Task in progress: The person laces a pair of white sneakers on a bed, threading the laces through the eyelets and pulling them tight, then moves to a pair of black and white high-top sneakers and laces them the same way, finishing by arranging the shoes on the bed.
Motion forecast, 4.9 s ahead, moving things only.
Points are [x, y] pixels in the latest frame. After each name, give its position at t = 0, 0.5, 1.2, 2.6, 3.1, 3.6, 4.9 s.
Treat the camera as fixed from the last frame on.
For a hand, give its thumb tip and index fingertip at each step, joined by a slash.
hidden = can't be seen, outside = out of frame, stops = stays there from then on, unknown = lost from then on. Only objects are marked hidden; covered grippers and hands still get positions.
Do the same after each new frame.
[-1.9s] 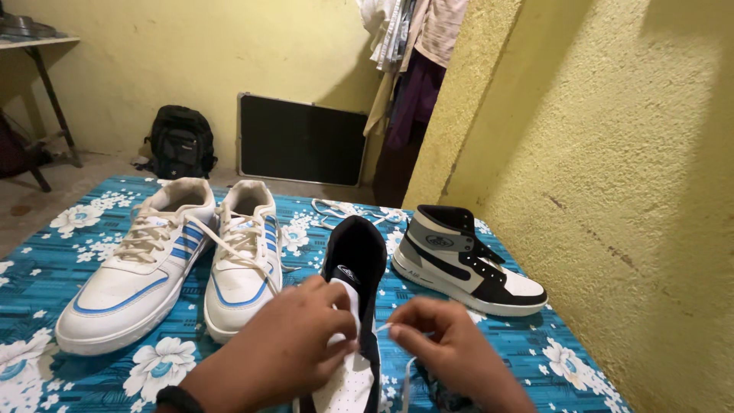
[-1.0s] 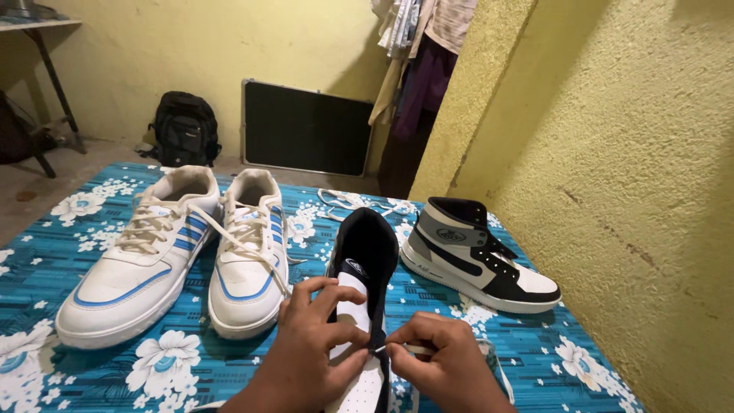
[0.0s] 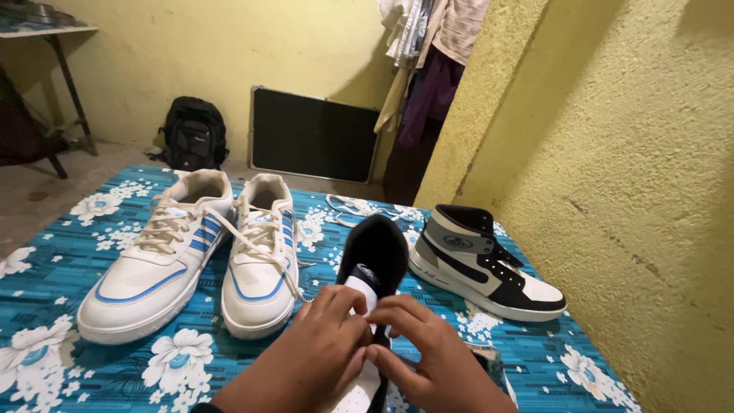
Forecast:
black and white high-top sneaker: [369, 304] [368, 320] [368, 315] [364, 310] [362, 316] stops
white shoelace: [388, 335] [361, 314] [376, 353] [343, 347] [329, 336] [243, 299] [383, 346]
left hand: [368, 362]/[362, 338] [327, 281]/[321, 280] [357, 355]/[329, 338] [332, 352]/[334, 359] [307, 297]/[303, 310] [54, 145]/[44, 176] [323, 333]/[308, 306]
right hand: [371, 356]/[368, 331] [378, 348]/[385, 326] [376, 331]/[369, 321] [350, 367]/[346, 342] [362, 325]/[361, 314] [369, 328]/[380, 339] [437, 348]/[443, 303]

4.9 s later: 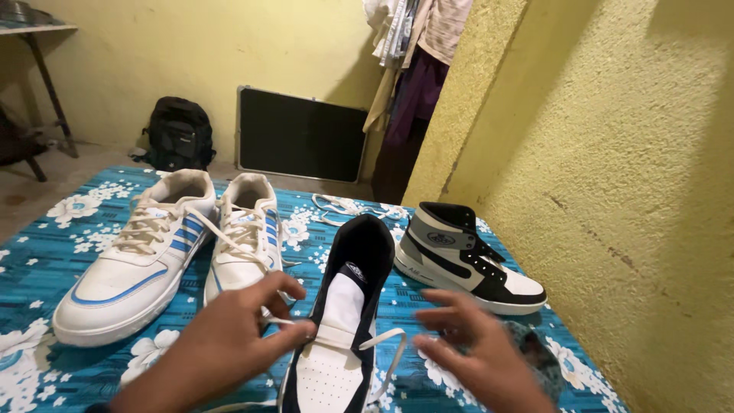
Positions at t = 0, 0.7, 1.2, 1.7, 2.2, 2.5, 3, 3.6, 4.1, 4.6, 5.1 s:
black and white high-top sneaker: [343, 312] [343, 312] [343, 312] [343, 312] [337, 320] [344, 320] [352, 320] [352, 320] [352, 320] [359, 305] [358, 310]
white shoelace: [369, 342] [383, 346] [383, 358] [370, 364] [319, 361] [289, 334] [381, 355] [391, 361] [385, 360] [392, 361] [374, 365]
left hand: [308, 331]/[294, 304] [316, 349]/[300, 341] [308, 328]/[306, 346] [271, 328]/[263, 328] [279, 313]/[280, 314] [238, 300]/[232, 279] [85, 193]/[126, 194] [120, 11]/[169, 16] [358, 333]/[358, 322] [358, 359]/[356, 349] [360, 358]/[355, 351]
right hand: [422, 343]/[429, 299] [565, 347]/[568, 335] [574, 305]/[571, 298] [576, 297]/[579, 292] [337, 385]/[347, 334] [365, 385]/[362, 335] [646, 245]/[660, 233] [707, 190]/[714, 181] [439, 317]/[426, 301] [375, 373]/[380, 348] [394, 361]/[390, 346]

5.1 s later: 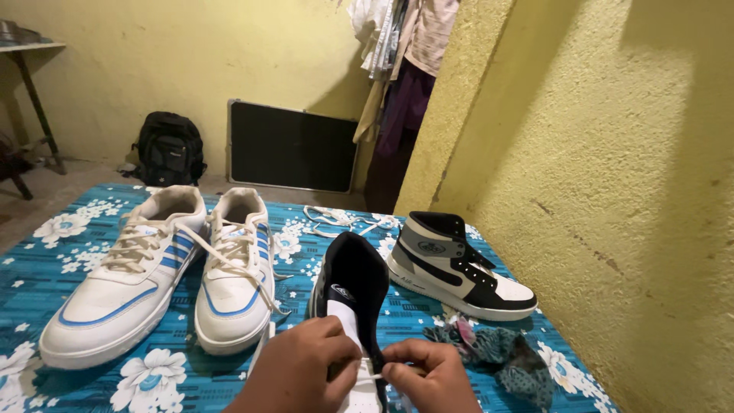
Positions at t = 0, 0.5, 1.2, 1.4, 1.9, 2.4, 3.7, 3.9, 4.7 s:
black and white high-top sneaker: [351, 321] [350, 318] [353, 323] [350, 323] [352, 325] [347, 315] [346, 317] [349, 317] [326, 321]
white shoelace: [369, 376] [379, 368] [399, 354] [400, 355] [396, 359] [350, 363] [334, 368] [334, 368] [345, 336]
left hand: [354, 369]/[349, 363] [366, 370]/[362, 362] [343, 392]/[348, 358] [332, 384]/[344, 358] [325, 379]/[342, 361] [325, 371]/[343, 349] [322, 365]/[312, 352] [317, 369]/[316, 361] [293, 290]/[298, 301]
right hand: [389, 371]/[385, 356] [390, 357]/[385, 360] [600, 345]/[592, 331] [609, 336]/[602, 328] [581, 298]/[576, 293] [355, 348]/[357, 340] [350, 361]/[343, 322] [349, 364]/[344, 327] [378, 322]/[364, 286]

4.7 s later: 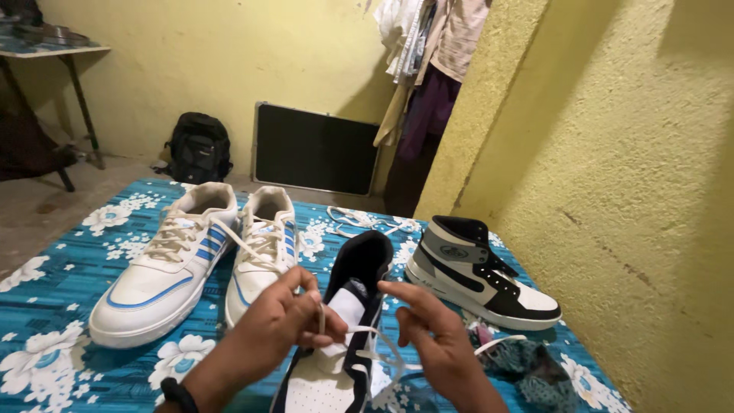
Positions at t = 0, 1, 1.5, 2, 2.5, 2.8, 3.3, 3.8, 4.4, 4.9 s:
black and white high-top sneaker: [346, 319] [344, 322] [353, 312] [357, 312] [359, 312] [360, 311] [364, 313] [365, 316] stops
white shoelace: [365, 335] [327, 361] [351, 362] [376, 363] [370, 362] [368, 362] [394, 344] [381, 349] [392, 347] [393, 346]
left hand: [316, 287]/[320, 298] [291, 255]/[294, 251] [356, 338]/[359, 305] [354, 345]/[358, 326] [352, 346]/[357, 328] [361, 343]/[363, 320] [369, 361]/[378, 328] [356, 376]/[358, 342] [333, 358]/[359, 340] [344, 352]/[364, 318]
right hand: [398, 323]/[385, 287] [369, 337]/[367, 327] [367, 361]/[381, 364] [392, 331]/[387, 354] [383, 348]/[377, 345] [388, 343]/[388, 346] [506, 295]/[503, 300] [417, 342]/[417, 349] [640, 274]/[632, 271] [664, 242]/[662, 240]

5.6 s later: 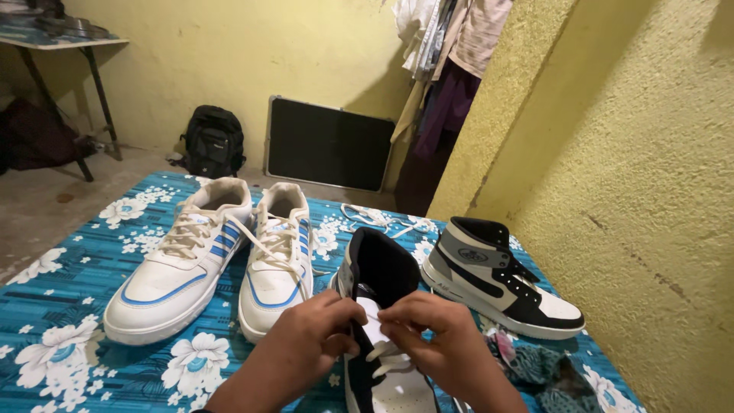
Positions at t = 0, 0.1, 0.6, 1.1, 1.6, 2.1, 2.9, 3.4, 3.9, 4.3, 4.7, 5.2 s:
white shoelace: [384, 353] [382, 355] [379, 359] [377, 359] [388, 347] [383, 350] [382, 353] [405, 344] [406, 344] [377, 342] [376, 347] [383, 353]
left hand: [348, 350]/[362, 322] [345, 349]/[359, 322] [350, 348]/[362, 321] [358, 349]/[354, 318] [340, 329]/[335, 323] [245, 217]/[258, 221] [379, 283]/[372, 280] [377, 373]/[379, 367] [394, 350]/[385, 345] [324, 245]/[315, 240] [316, 215]/[311, 206] [370, 325]/[377, 307]
right hand: [390, 334]/[385, 323] [388, 338]/[384, 327] [380, 341]/[382, 315] [377, 339]/[375, 319] [424, 314]/[420, 284] [413, 322]/[408, 317] [411, 395]/[413, 369] [414, 386]/[407, 373] [413, 350]/[415, 344] [415, 302]/[427, 334] [407, 316]/[419, 334] [394, 326]/[400, 327]

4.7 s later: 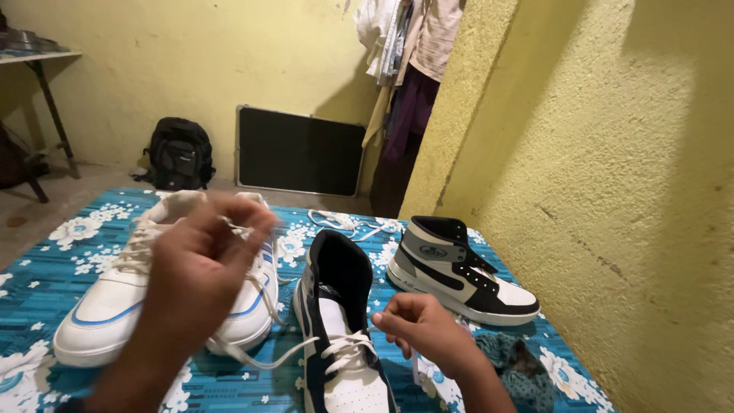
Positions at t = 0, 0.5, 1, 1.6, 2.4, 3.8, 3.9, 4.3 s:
black and white high-top sneaker: [339, 324] [348, 317] [355, 316] [354, 315] [349, 310] [342, 308] stops
white shoelace: [344, 348] [354, 353] [371, 349] [368, 347] [370, 334] [337, 350] stops
left hand: [275, 223]/[270, 214] [339, 326]/[345, 308] [357, 324]/[362, 307] [367, 315]/[370, 277] [343, 331]/[341, 325] [317, 329]/[325, 302] [319, 329]/[328, 300] [314, 336]/[316, 325]
right hand: [377, 315]/[389, 331] [364, 326]/[371, 326] [383, 316]/[382, 319] [386, 315]/[384, 321] [489, 284]/[501, 284] [341, 332]/[336, 325] [341, 332]/[336, 325] [340, 330]/[335, 301]

